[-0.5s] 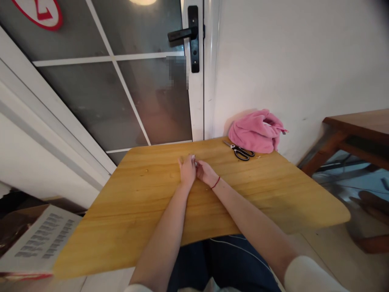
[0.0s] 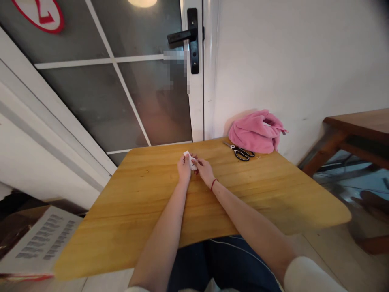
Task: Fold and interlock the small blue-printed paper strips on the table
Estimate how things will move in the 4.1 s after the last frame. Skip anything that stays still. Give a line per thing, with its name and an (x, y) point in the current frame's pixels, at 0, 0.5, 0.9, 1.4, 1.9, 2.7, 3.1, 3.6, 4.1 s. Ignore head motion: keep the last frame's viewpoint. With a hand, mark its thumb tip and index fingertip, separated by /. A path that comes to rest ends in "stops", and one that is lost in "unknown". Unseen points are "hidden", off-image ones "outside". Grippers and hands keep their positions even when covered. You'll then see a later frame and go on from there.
small white paper strip with blue print: (188, 157) (186, 159) (182, 160) (182, 160) (187, 160) (181, 162) (179, 161) (176, 163) hidden
small white paper strip with blue print: (194, 165) (193, 169) (191, 170) (191, 171) (194, 170) (192, 174) (189, 178) (188, 176) hidden
left hand: (189, 154)/(192, 154) (185, 155)/(187, 153) (181, 155)/(182, 154) (179, 156)/(181, 154) (187, 161)/(188, 157) (184, 161)/(184, 155) (184, 162)/(184, 158) (177, 161)/(177, 157) (198, 161)/(201, 160)
right hand: (192, 159)/(194, 165) (191, 160)/(194, 168) (189, 163)/(190, 168) (189, 163)/(188, 167) (194, 160)/(192, 163) (191, 164)/(190, 163) (189, 169)/(188, 168) (187, 170)/(185, 170) (198, 160)/(198, 157)

